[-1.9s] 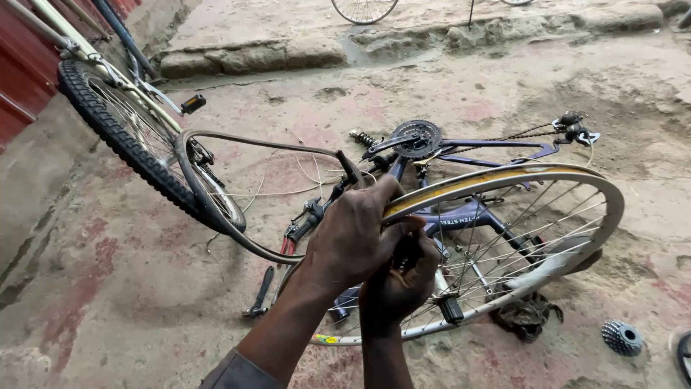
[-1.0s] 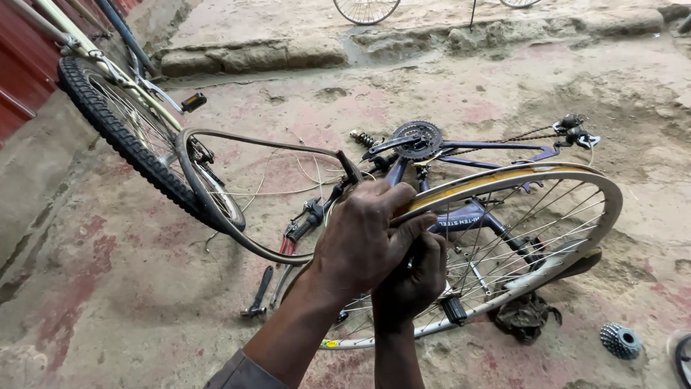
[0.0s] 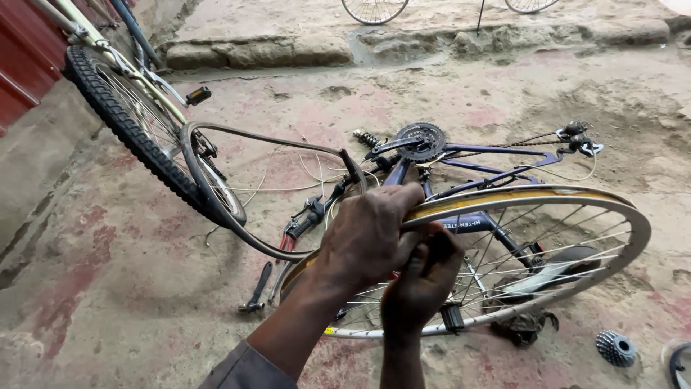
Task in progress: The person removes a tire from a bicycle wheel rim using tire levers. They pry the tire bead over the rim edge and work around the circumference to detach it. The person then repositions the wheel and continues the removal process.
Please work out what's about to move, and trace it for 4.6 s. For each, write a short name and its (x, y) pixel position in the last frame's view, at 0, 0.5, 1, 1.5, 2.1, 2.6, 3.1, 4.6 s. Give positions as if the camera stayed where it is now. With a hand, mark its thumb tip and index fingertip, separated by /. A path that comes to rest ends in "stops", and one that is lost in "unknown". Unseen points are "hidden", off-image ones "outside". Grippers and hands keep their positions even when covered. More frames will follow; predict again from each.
silver spoked bicycle wheel with yellow rim tape: (464, 263) (463, 261) (476, 264) (472, 258) (471, 259) (471, 258) stops
left hand: (423, 223)/(410, 217) (453, 239)/(426, 222) (426, 226)/(421, 216) (419, 206)/(421, 210) (420, 209)/(422, 206) (422, 207)/(421, 211) (421, 206)/(424, 207) (424, 207)/(419, 211)
right hand: (422, 246)/(431, 226) (452, 242)/(417, 244) (443, 237)/(426, 228) (403, 232)/(428, 212) (433, 222)/(438, 218) (406, 231)/(425, 215) (407, 233)/(429, 212) (434, 225)/(443, 216)

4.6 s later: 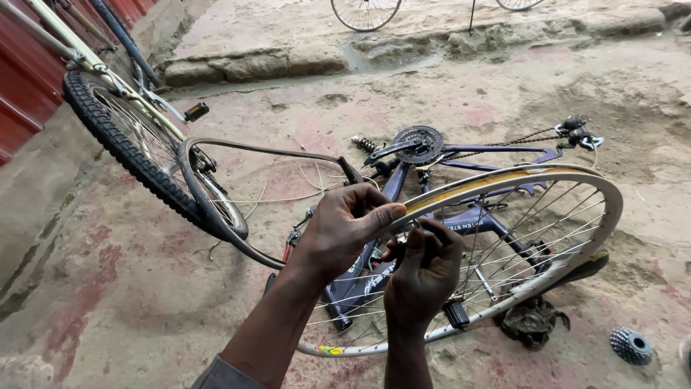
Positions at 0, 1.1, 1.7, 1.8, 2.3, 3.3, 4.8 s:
silver spoked bicycle wheel with yellow rim tape: (455, 260) (456, 262) (436, 268) (429, 271) (442, 269) stops
small round metal spoke wrench: (402, 237) (404, 234) (442, 242) (425, 242) (405, 247) (385, 224) (387, 238)
left hand: (401, 215)/(397, 219) (402, 213)/(404, 213) (403, 214)/(402, 213) (420, 221)/(393, 223) (412, 215)/(393, 238) (378, 198)/(387, 203) (397, 211)/(401, 213)
right hand: (414, 233)/(424, 222) (377, 244)/(406, 210) (413, 250)/(447, 218) (400, 249)/(433, 218) (386, 251)/(408, 215) (379, 242)/(397, 208) (408, 211)/(379, 251)

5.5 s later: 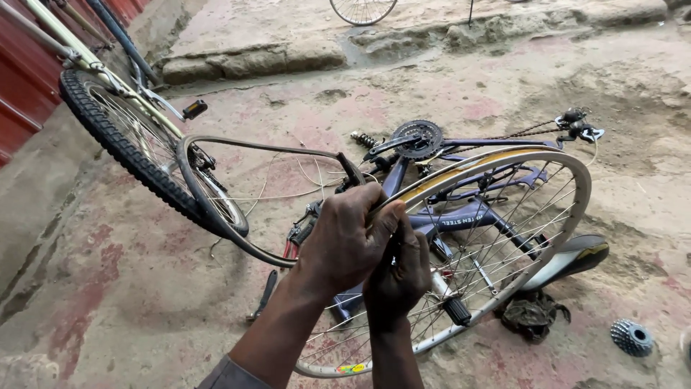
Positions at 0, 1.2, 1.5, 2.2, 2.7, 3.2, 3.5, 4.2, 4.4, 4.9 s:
silver spoked bicycle wheel with yellow rim tape: (437, 263) (444, 279) (451, 282) (453, 281) (461, 283) (458, 284) (450, 280) (450, 279) (458, 283) (458, 282)
left hand: (399, 207)/(378, 221) (416, 260)/(413, 204) (419, 263)/(415, 210) (419, 260)/(413, 219) (423, 271)/(425, 213) (429, 277)/(424, 208) (427, 258)/(411, 212) (420, 257)/(403, 223) (427, 269)/(414, 226) (435, 249)/(402, 224)
right hand: (383, 226)/(400, 208) (396, 224)/(393, 253) (397, 222)/(402, 251) (402, 252)/(398, 228) (399, 227)/(388, 253) (404, 227)/(400, 251) (417, 247)/(389, 242) (404, 236)/(398, 245) (406, 236)/(410, 251) (427, 239)/(396, 248)

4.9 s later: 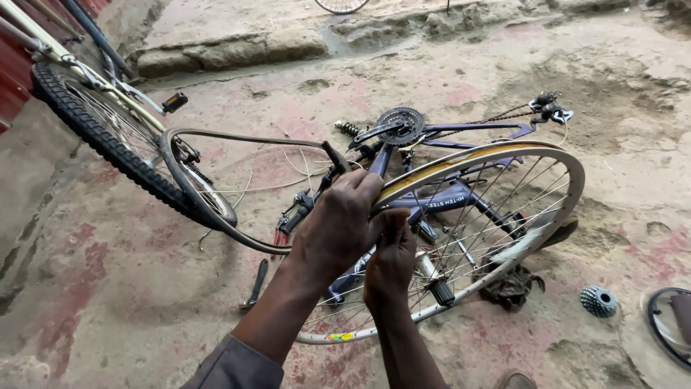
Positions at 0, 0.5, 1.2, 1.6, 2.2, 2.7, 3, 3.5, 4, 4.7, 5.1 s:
left hand: (410, 216)/(381, 197) (397, 225)/(396, 182) (400, 205)/(371, 198) (402, 225)/(386, 177) (405, 207)/(374, 198) (400, 229)/(393, 190) (402, 222)/(382, 191) (404, 210)/(377, 201) (395, 214)/(376, 195) (388, 222)/(388, 182) (409, 210)/(375, 195)
right hand: (404, 213)/(377, 222) (369, 215)/(371, 243) (398, 205)/(366, 229) (378, 201)/(384, 217) (398, 213)/(370, 226) (381, 211)/(376, 225) (370, 215)/(359, 217) (378, 205)/(355, 221) (387, 206)/(373, 220) (389, 201)/(375, 213) (407, 209)/(375, 232)

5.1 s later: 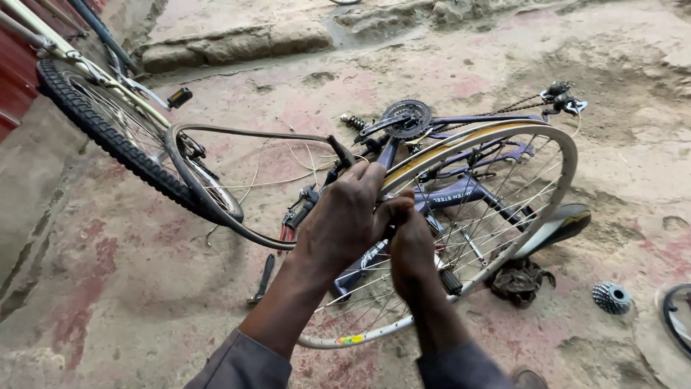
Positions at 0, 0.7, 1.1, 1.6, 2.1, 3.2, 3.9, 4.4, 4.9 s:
silver spoked bicycle wheel with yellow rim tape: (432, 236) (435, 235) (448, 238) (439, 239) (429, 235) (442, 231) (438, 228) (443, 228) (439, 234)
left hand: (418, 202)/(382, 186) (408, 211)/(389, 175) (407, 204)/(384, 192) (397, 221)/(388, 187) (402, 203)/(378, 190) (414, 198)/(385, 186) (418, 217)/(395, 176) (417, 223)/(406, 161) (415, 200)/(380, 192)
right hand: (415, 201)/(382, 225) (389, 191)/(397, 211) (406, 207)/(374, 215) (386, 206)/(388, 217) (406, 205)/(372, 214) (408, 205)/(380, 205) (392, 189)/(395, 213) (392, 192)/(400, 213) (408, 208)/(379, 220)

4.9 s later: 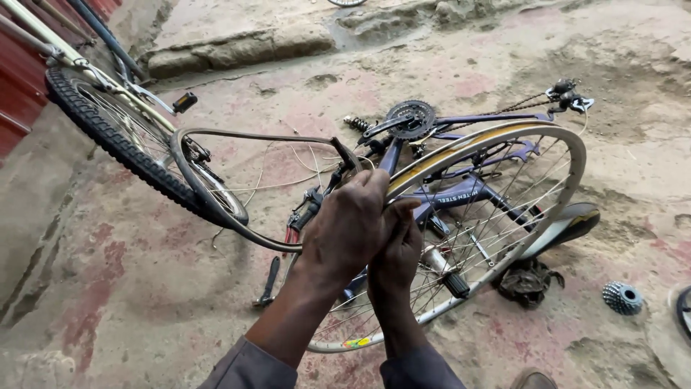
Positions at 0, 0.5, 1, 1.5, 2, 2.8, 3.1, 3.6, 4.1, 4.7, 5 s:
left hand: (418, 204)/(382, 195) (413, 231)/(400, 191) (405, 203)/(379, 195) (406, 206)/(394, 186) (413, 227)/(394, 188) (396, 221)/(405, 173) (415, 220)/(413, 174) (412, 199)/(397, 191) (418, 216)/(394, 183) (408, 214)/(393, 188) (412, 217)/(399, 184)
right hand: (411, 211)/(381, 224) (395, 206)/(398, 224) (401, 219)/(380, 213) (390, 207)/(371, 230) (390, 217)/(372, 216) (401, 189)/(396, 207) (410, 198)/(414, 215) (403, 204)/(378, 207) (389, 213)/(379, 216) (398, 188)/(377, 220) (396, 199)/(389, 215)

